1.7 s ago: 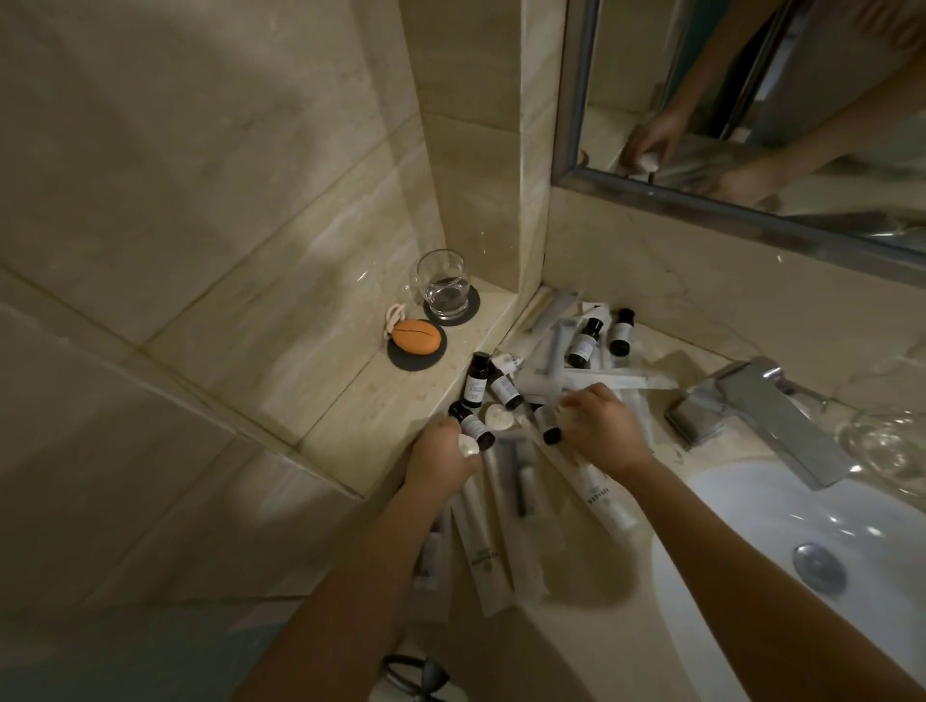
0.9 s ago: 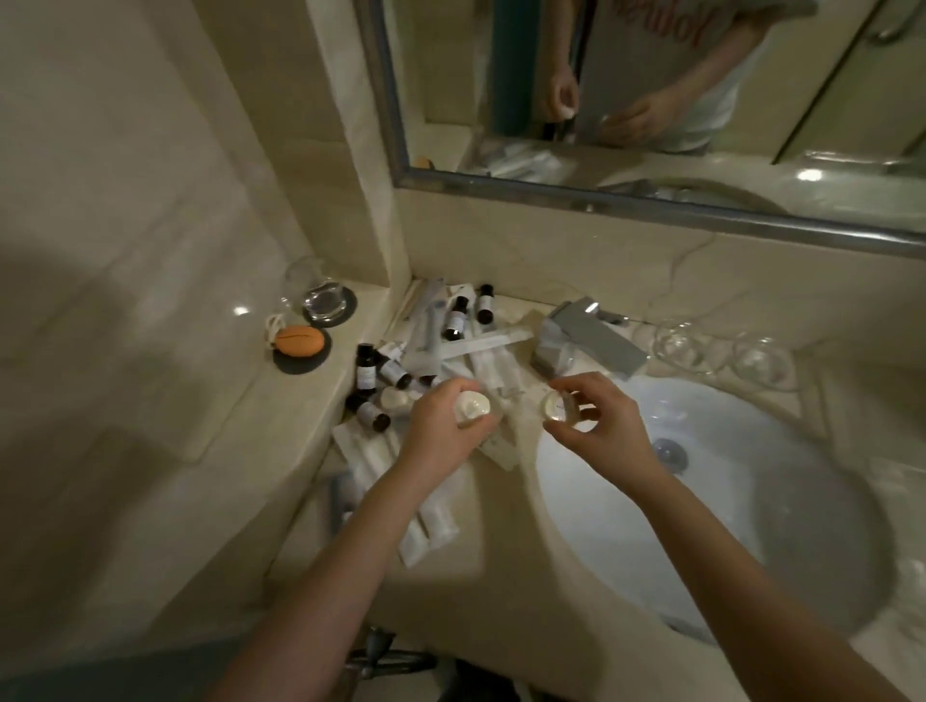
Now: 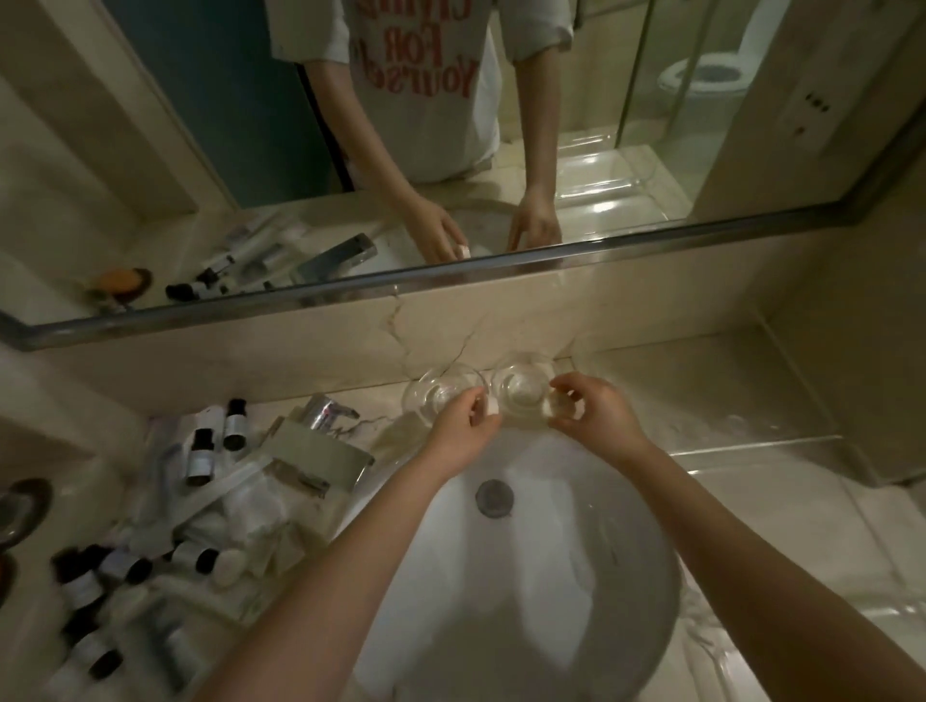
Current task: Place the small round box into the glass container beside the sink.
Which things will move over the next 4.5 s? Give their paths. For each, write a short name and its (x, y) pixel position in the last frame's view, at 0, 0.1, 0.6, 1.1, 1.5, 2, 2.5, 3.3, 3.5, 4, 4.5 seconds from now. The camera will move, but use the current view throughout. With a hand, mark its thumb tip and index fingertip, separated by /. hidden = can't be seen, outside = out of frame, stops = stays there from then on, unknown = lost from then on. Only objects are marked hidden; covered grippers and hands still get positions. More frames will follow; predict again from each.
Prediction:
small round white box: (485, 407) (490, 394) (483, 385) (477, 390) (476, 388) (512, 384) stops
small round white box: (558, 404) (557, 387) (542, 379) (539, 386) (539, 387) (543, 378) stops
left hand: (501, 413)/(495, 396) (506, 410)/(488, 378) (494, 398)/(482, 371) (489, 405)/(480, 380) (488, 404)/(479, 379) (520, 395)/(510, 368) (519, 396)/(514, 368) (478, 429)/(461, 394) (428, 493)/(410, 457) (157, 651)/(156, 625) (111, 606)/(112, 591)
right hand: (549, 423)/(549, 387) (550, 405)/(549, 373) (546, 396)/(531, 358) (524, 394)/(550, 366) (543, 392)/(529, 375) (548, 402)/(554, 373) (545, 394)/(541, 362) (530, 425)/(539, 392) (477, 493)/(488, 457) (238, 620)/(244, 595) (204, 584)/(216, 549)

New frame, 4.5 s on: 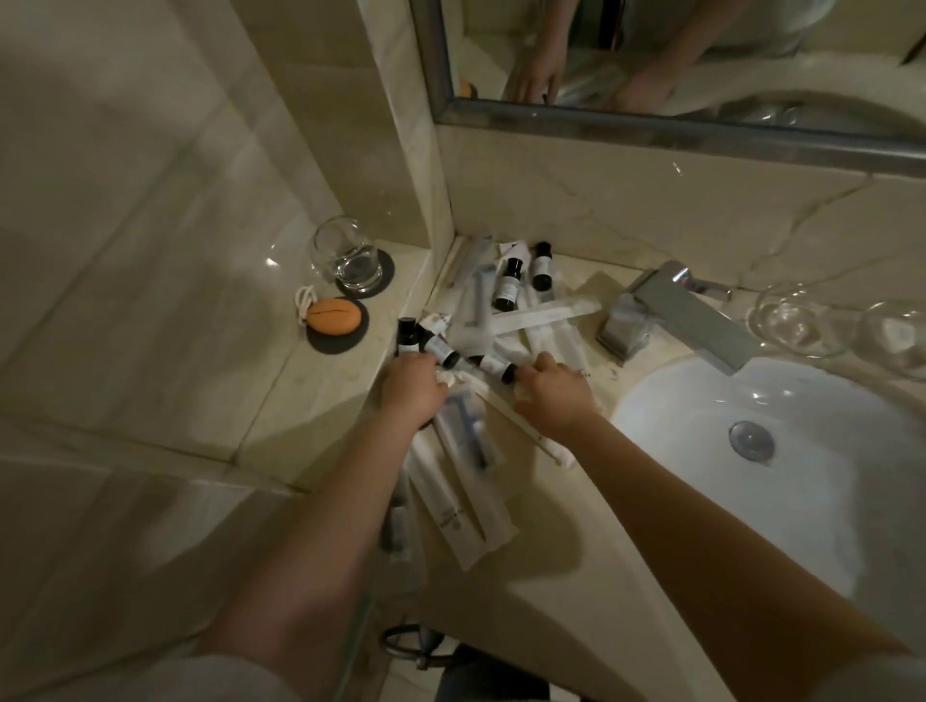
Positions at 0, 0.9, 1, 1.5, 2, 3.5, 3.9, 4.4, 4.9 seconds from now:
small round white box: (478, 382) (568, 381) (624, 385) (866, 359) (859, 312) (793, 317) stops
small round white box: (569, 390) (662, 387) (719, 395) outside (895, 331) (813, 324) (816, 324) (829, 323) (826, 323)
left hand: (443, 380)/(434, 369) (590, 397)/(571, 377) (646, 401)/(628, 365) (887, 373)/(856, 331) (871, 331)/(870, 300) (798, 327)/(793, 300) (796, 325)/(793, 299) (800, 324)/(792, 289) (849, 295)/(834, 258)
right hand: (516, 396)/(521, 372) (656, 413)/(660, 368) (718, 421)/(721, 376) (925, 388)/outside (897, 348)/(902, 311) (821, 348)/(833, 316) (826, 335)/(830, 306) (836, 334)/(839, 297) outside

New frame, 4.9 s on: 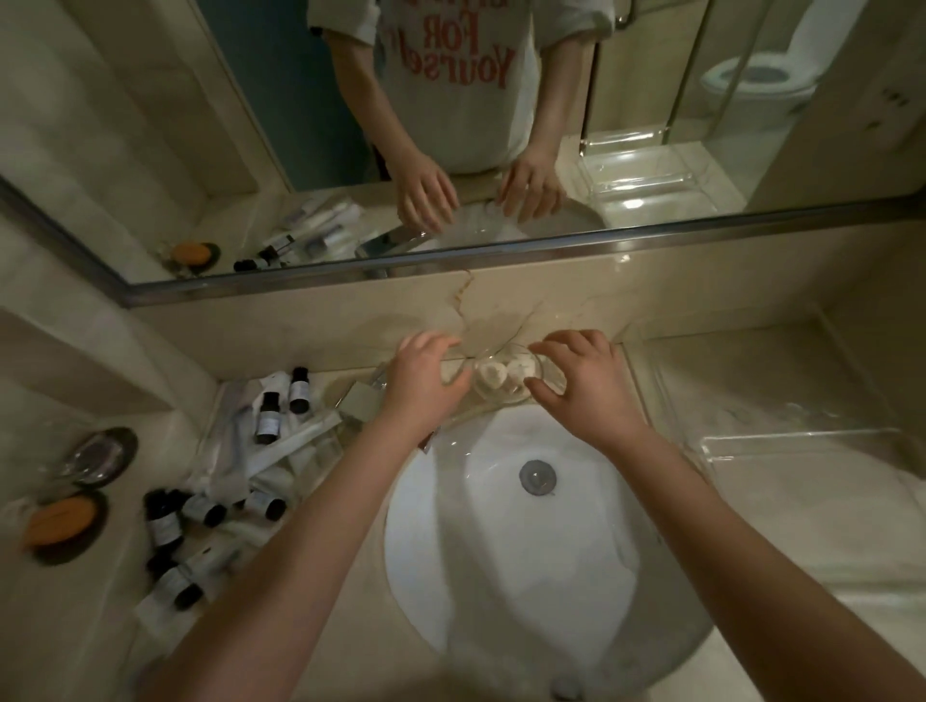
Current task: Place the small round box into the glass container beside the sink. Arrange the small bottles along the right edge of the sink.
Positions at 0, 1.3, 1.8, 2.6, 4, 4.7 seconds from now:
small dark bottle with white label: (263, 504) (263, 504) (257, 496) (265, 476) (672, 439) (721, 355)
small dark bottle with white label: (200, 508) (200, 508) (200, 508) (188, 501) (542, 418) (627, 357)
left hand: (467, 365)/(456, 337) (163, 518)/(144, 487) (160, 505)/(166, 490) (195, 495)/(204, 519) (559, 410)/(563, 415) (644, 336)/(648, 336)
right hand: (528, 381)/(534, 355) (217, 514)/(255, 490) (239, 510)/(257, 495) (240, 498)/(246, 486) (658, 408)/(647, 414) (715, 349)/(722, 336)

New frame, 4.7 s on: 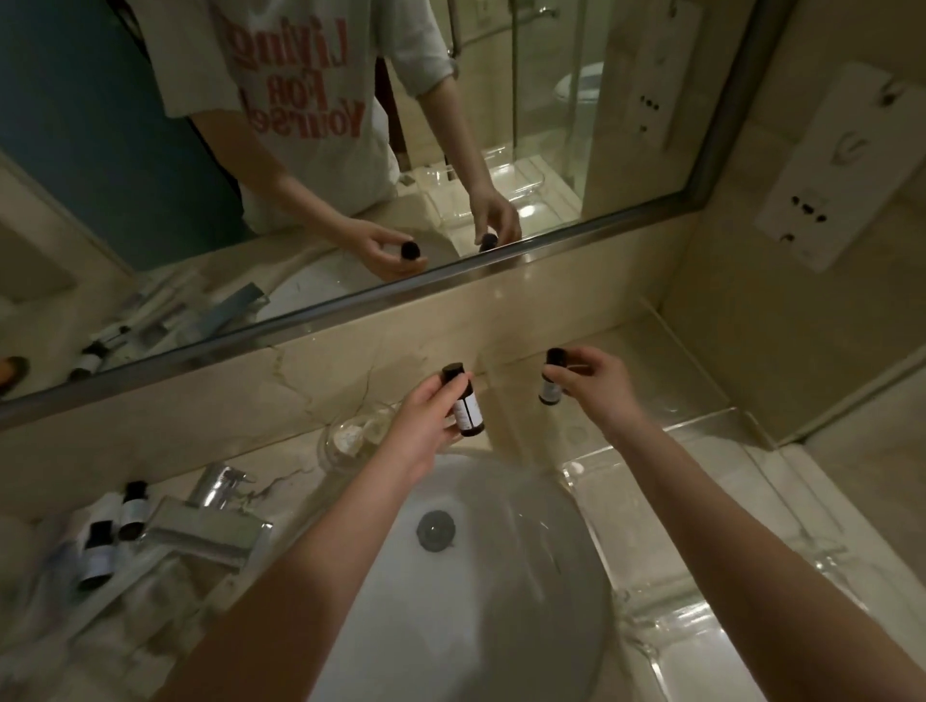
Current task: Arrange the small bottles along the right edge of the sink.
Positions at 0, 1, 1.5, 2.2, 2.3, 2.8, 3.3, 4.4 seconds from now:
small dark bottle with white label: (553, 376) (512, 345) (513, 346) (506, 340) stops
small dark bottle with white label: (463, 400) (437, 388) (432, 389) (432, 395) (432, 390) (504, 343) (547, 333) (534, 331)
left hand: (467, 378)/(474, 374) (439, 366)/(447, 357) (433, 367)/(441, 357) (435, 374)/(443, 363) (433, 370)/(442, 357) (505, 329)/(512, 316) (508, 338)/(486, 319) (495, 369)/(479, 352)
right hand: (543, 372)/(547, 359) (501, 334)/(508, 329) (517, 346)/(500, 323) (499, 346)/(504, 327) (503, 331)/(513, 312) (498, 388)/(492, 366) (538, 355)/(540, 337) (551, 360)/(557, 338)

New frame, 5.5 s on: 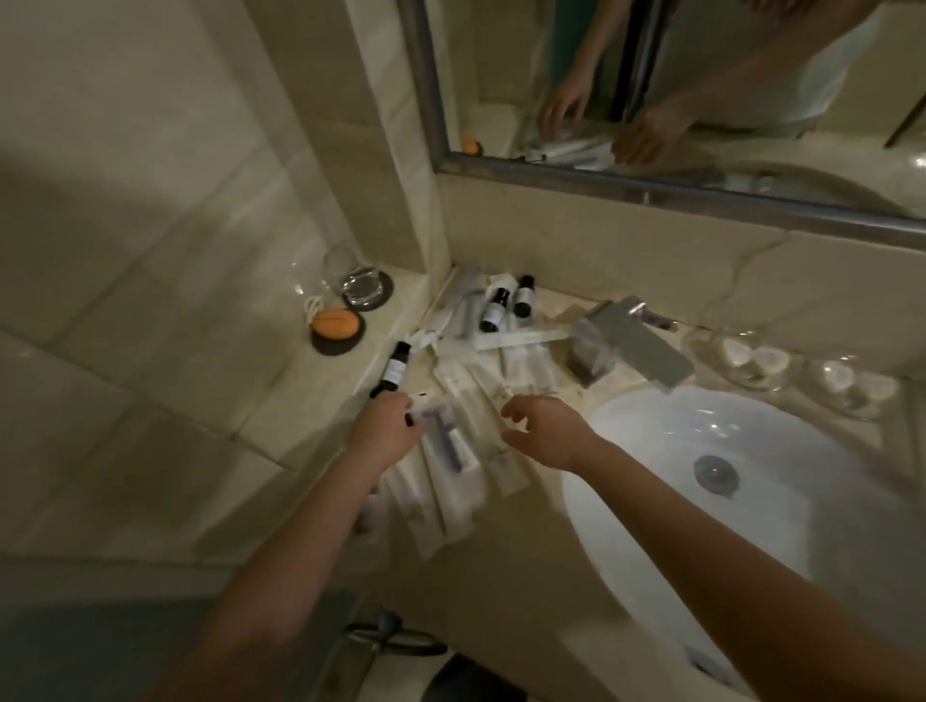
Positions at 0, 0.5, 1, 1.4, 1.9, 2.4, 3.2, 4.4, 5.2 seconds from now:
small dark bottle with white label: (395, 366) (389, 359) (413, 347) (510, 350) (869, 412) outside outside stops
small dark bottle with white label: (394, 404) (390, 406) (386, 406) (438, 345) (728, 354) outside outside outside outside
left hand: (423, 422)/(412, 411) (400, 423)/(404, 399) (400, 424)/(403, 396) (451, 368)/(446, 332) (730, 385)/(738, 339) outside outside outside outside
right hand: (503, 431)/(504, 411) (396, 362)/(414, 350) (408, 342)/(416, 344) (497, 333)/(494, 338) (847, 388)/(836, 383) outside outside outside outside

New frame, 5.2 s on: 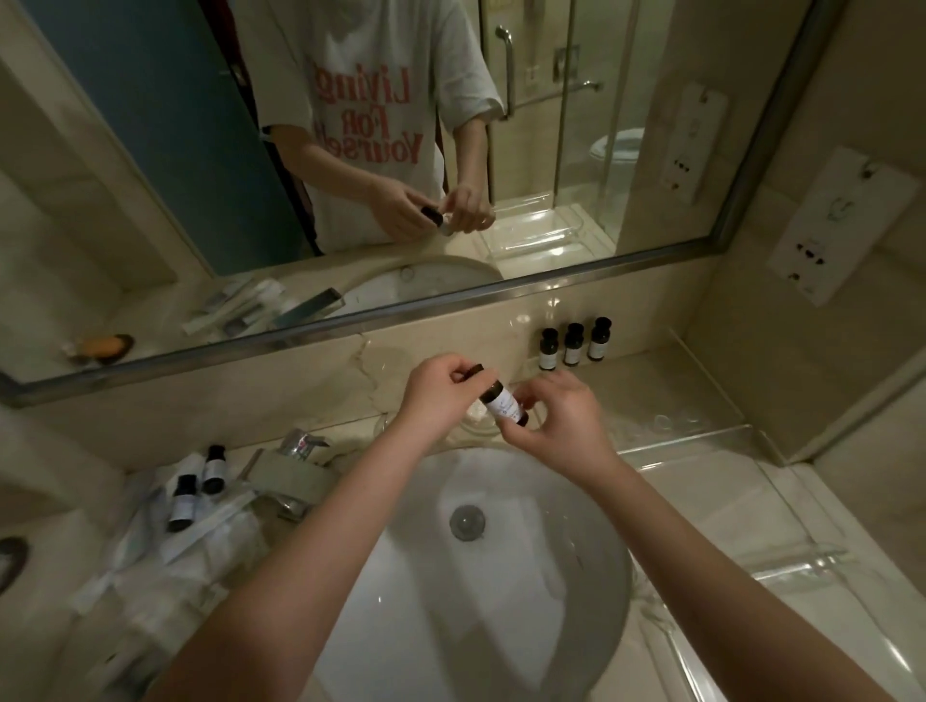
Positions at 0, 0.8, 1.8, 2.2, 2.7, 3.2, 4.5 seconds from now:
small dark bottle with white label: (498, 398) (637, 333) (619, 332) stops
small dark bottle with white label: (182, 504) (182, 504) (182, 504) (182, 504) (182, 504) (184, 494) (252, 468)
small dark bottle with white label: (214, 470) (214, 470) (214, 470) (214, 470) (214, 470) (211, 469) (354, 449)
left hand: (496, 368)/(489, 374) (558, 345)/(547, 321) (509, 405)/(501, 384) (353, 534)/(349, 517) (129, 547)/(128, 543) (181, 502)/(167, 495) (259, 471)/(250, 467)
right hand: (501, 419)/(517, 409) (624, 346)/(633, 340) (579, 398)/(584, 383) (391, 513)/(390, 495) (189, 535)/(198, 508) (190, 472)/(202, 465) (327, 468)/(326, 440)

